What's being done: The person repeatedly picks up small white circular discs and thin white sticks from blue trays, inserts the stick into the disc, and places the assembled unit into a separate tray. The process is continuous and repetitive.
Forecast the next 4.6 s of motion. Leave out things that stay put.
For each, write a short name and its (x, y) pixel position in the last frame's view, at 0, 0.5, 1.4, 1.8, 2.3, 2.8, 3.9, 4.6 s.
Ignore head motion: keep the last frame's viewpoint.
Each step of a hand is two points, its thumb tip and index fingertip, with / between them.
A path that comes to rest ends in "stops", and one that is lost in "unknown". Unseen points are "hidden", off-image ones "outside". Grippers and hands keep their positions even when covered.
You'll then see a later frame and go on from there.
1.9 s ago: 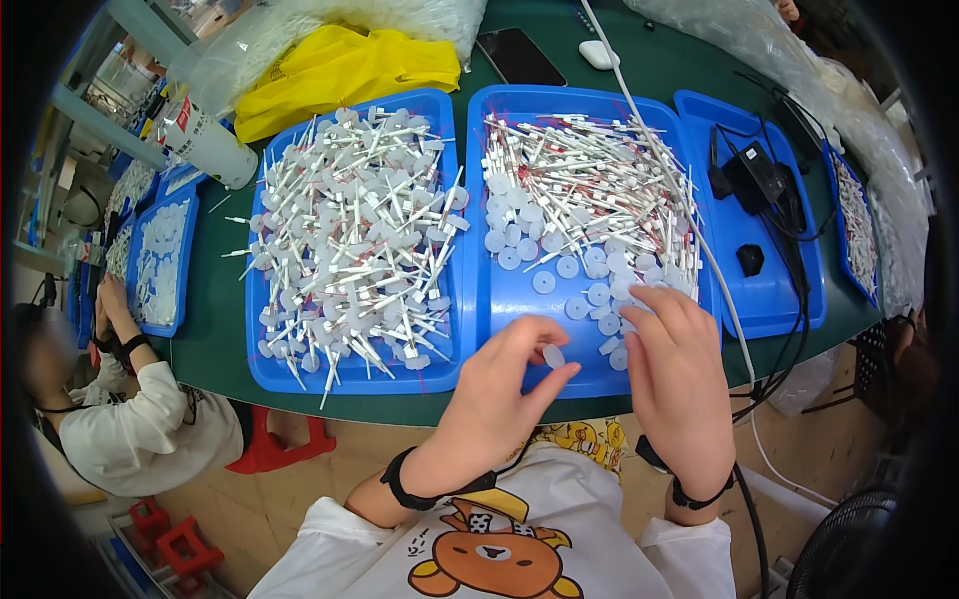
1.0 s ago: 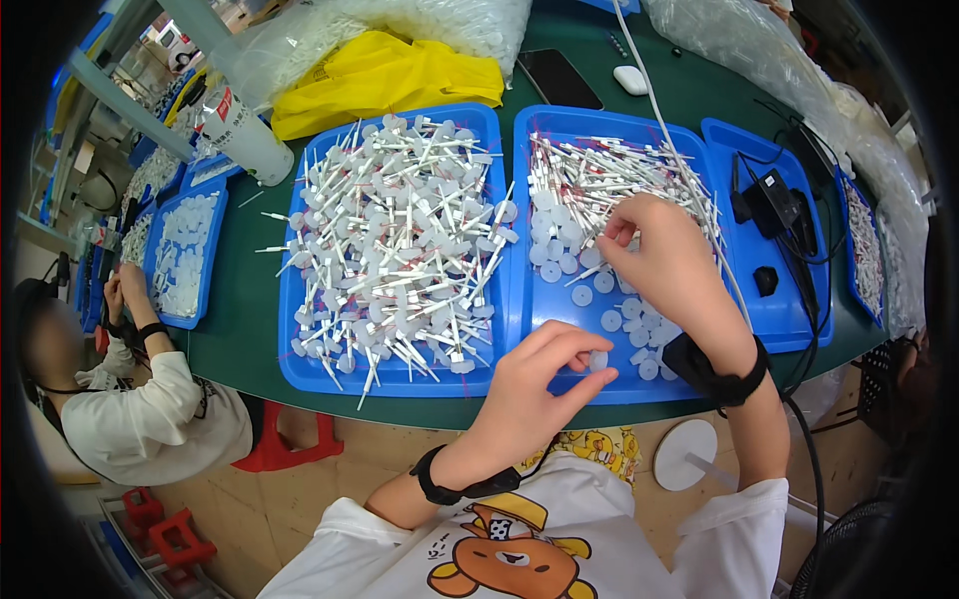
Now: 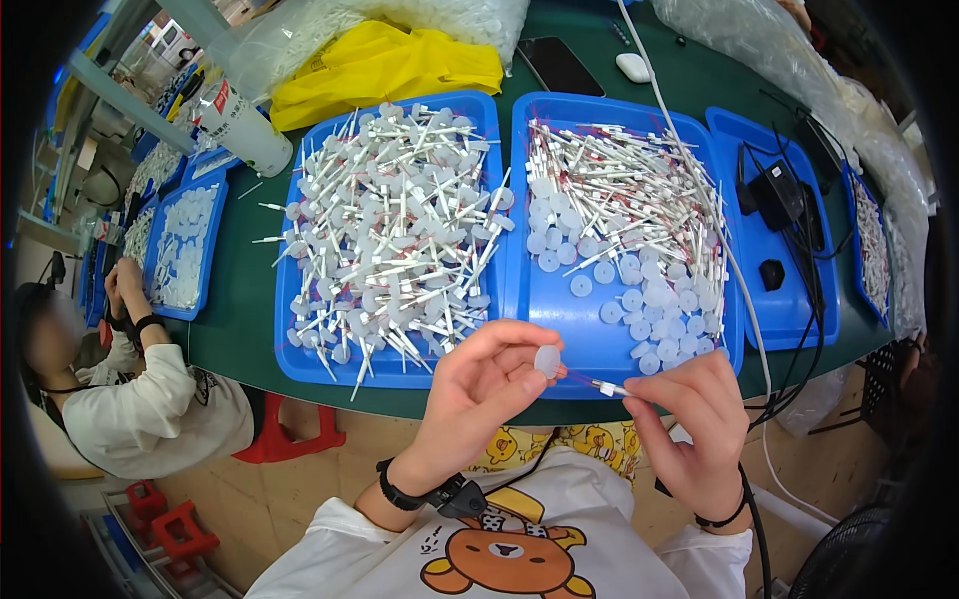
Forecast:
small white disc: (547, 359) (555, 382) (564, 391) (561, 388) (561, 388) (565, 393) (563, 404) (560, 413)
white stick with red wire: (613, 389) (627, 379) (635, 409) (636, 416) (618, 428) (632, 403) (616, 450) (618, 448)
left hand: (535, 385)/(548, 336) (543, 404)/(560, 356) (548, 416)/(567, 366) (542, 406)/(563, 365) (545, 380)/(570, 369) (555, 407)/(572, 369) (541, 414)/(569, 380) (538, 426)/(567, 389)
right hand: (630, 404)/(634, 383) (644, 396)/(650, 373) (647, 424)/(653, 410) (643, 446)/(640, 419) (634, 458)/(623, 440) (635, 423)/(649, 397) (630, 472)/(631, 458) (637, 478)/(640, 456)

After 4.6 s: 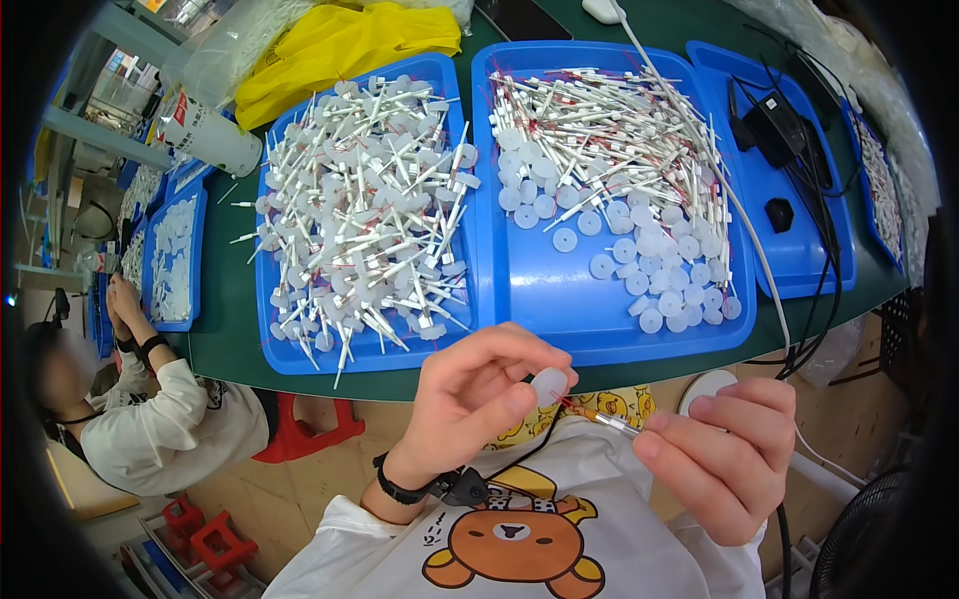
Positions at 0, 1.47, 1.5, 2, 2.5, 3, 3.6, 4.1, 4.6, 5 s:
small white disc: (548, 386) (577, 441) (577, 441) (579, 443) (279, 313) hidden hidden hidden hidden hidden
white stick with red wire: (616, 425) (604, 442) (604, 442) (597, 434) (291, 297) hidden hidden hidden hidden hidden
small white disc: hidden hidden hidden hidden hidden hidden hidden (581, 300) (563, 316) (562, 356)
left hand: (525, 402)/(553, 359) (570, 460)/(577, 411) (571, 461)/(577, 413) (575, 472)/(576, 424) (299, 330)/(265, 306) (579, 342)/(584, 309) (609, 320)/(621, 297) (595, 315)/(586, 283) (582, 342)/(564, 299) (564, 396)/(537, 338)
right hand: (642, 459)/(641, 435) (595, 445)/(600, 416) (592, 448)/(599, 418) (588, 459)/(586, 444) (636, 395)/(644, 335) (733, 349)/(724, 320) (690, 324)/(692, 308) (603, 218)/(592, 209) (643, 246)/(632, 219) (632, 370)/(644, 350)

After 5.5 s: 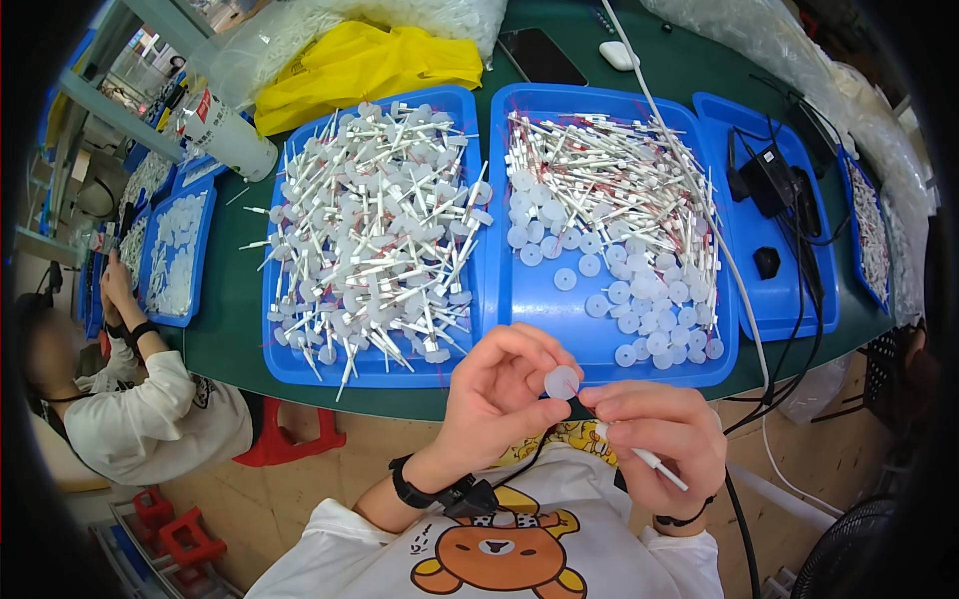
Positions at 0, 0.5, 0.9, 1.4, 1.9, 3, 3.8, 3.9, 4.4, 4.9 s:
small white disc: (560, 383) (574, 408) (575, 427) (572, 448) (575, 449) hidden hidden hidden hidden hidden
white stick with red wire: (640, 454) (642, 440) (625, 441) (597, 446) (590, 446) hidden hidden hidden hidden hidden
left hand: (562, 418)/(545, 367) (566, 440)/(569, 387) (567, 458)/(573, 410) (572, 468)/(570, 433) (570, 458)/(573, 435) (283, 341)/(252, 334) (620, 356)/(634, 338) (617, 354)/(633, 337) (607, 348)/(617, 323) (605, 342)/(608, 316)
right hand: (591, 439)/(604, 425) (596, 434)/(606, 414) (597, 444)/(611, 424) (587, 455)/(607, 450) (597, 434)/(593, 471) (638, 404)/(633, 362) (707, 360)/(715, 347) (712, 347)/(720, 330) (647, 340)/(665, 286) (642, 356)/(646, 303)

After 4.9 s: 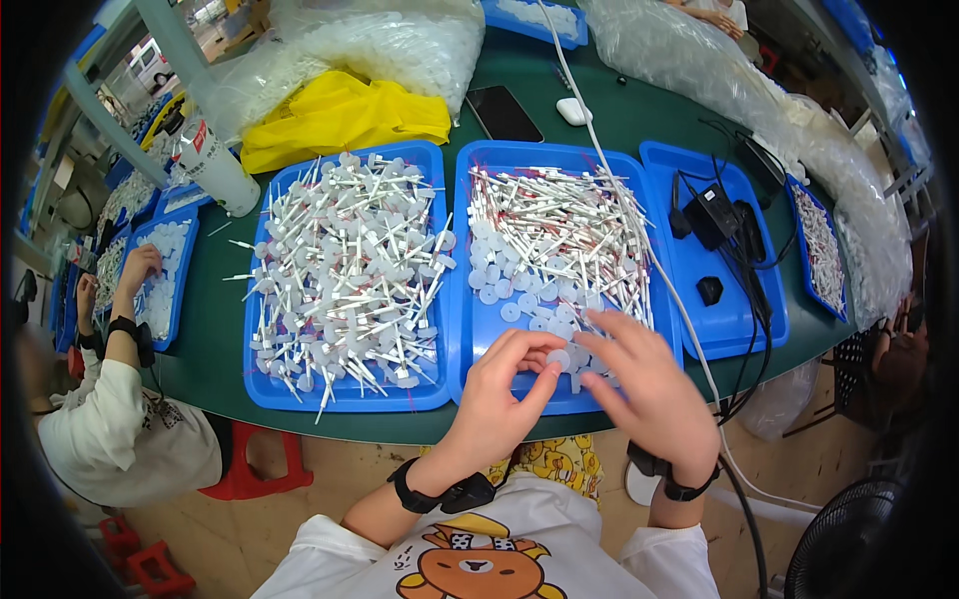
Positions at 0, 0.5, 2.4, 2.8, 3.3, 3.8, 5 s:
small white disc: (557, 361) (565, 374) (538, 248) (527, 238) (533, 244) (531, 244) (533, 263)
white stick with red wire: hidden hidden (611, 234) (592, 257) (597, 226) (594, 233) (569, 253)
left hand: (558, 368)/(560, 345) (569, 392)/(567, 358) (520, 247)/(537, 231) (508, 240)/(528, 222) (515, 248)/(532, 228) (513, 247)/(532, 230) (516, 259)/(533, 241)
right hand: (592, 378)/(593, 331) (601, 211)/(594, 196) (574, 251)/(579, 220) (555, 266)/(559, 238) (563, 249)/(564, 224) (565, 255)/(558, 230) (548, 276)/(549, 248)

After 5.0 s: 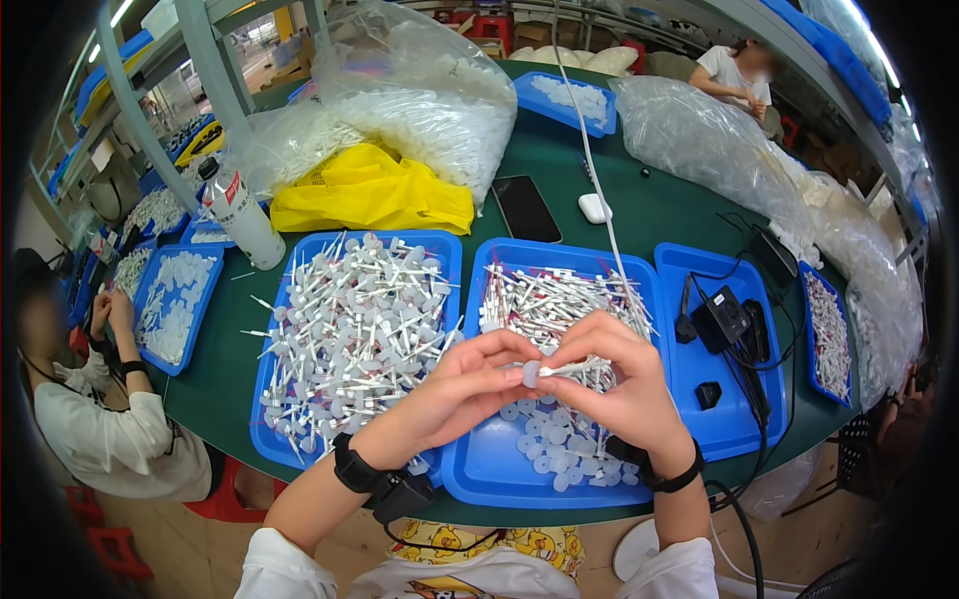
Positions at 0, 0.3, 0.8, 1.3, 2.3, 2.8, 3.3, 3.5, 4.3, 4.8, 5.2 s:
small white disc: (530, 374) (522, 376) (510, 358) (523, 345) (542, 375) (536, 355) (526, 350) (526, 355) hidden hidden hidden
white stick with red wire: (565, 368) (560, 377) (536, 363) (539, 343) (549, 374) (546, 356) (535, 354) (537, 361) hidden hidden hidden
left hand: (515, 371)/(534, 352) (523, 381)/(529, 360) (513, 362)/(518, 345) (517, 354)/(525, 331) (535, 389)/(538, 365) (533, 368)/(534, 344) (523, 357)/(525, 341) (522, 364)/(524, 349) (415, 302)/(376, 266) (448, 324)/(438, 288) (508, 391)/(513, 358)
right hand: (544, 388)/(546, 363) (541, 395)/(540, 370) (547, 375)/(544, 355) (547, 358)/(551, 348) (551, 369)/(544, 391) (544, 357)/(540, 373) (536, 371)/(539, 356) (538, 372)/(541, 363) (542, 364)/(544, 345) (567, 387)/(556, 367) (564, 346)/(569, 337)

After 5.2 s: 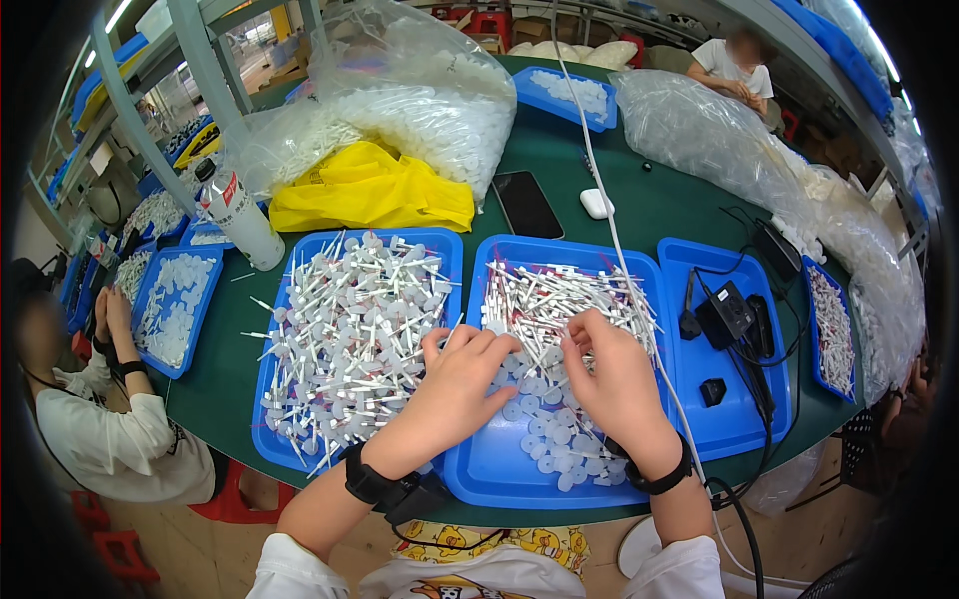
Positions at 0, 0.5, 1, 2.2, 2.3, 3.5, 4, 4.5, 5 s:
white stick with red wire: hidden hidden (588, 317) (612, 316) (612, 316) (608, 330) (605, 326) (597, 332) (590, 335)
left hand: (511, 390)/(515, 357) (500, 386)/(505, 378) (527, 366)/(524, 347) (538, 382)/(519, 372) (539, 381)/(519, 373) (513, 354)/(532, 337) (513, 358)/(533, 342) (508, 348)/(525, 332) (509, 345)/(527, 335)
right hand: (568, 344)/(573, 335) (569, 339)/(575, 330) (584, 321)/(593, 310) (598, 322)/(611, 304) (599, 321)/(612, 304) (595, 332)/(609, 311) (589, 336)/(600, 311) (579, 342)/(589, 316) (572, 348)/(584, 319)

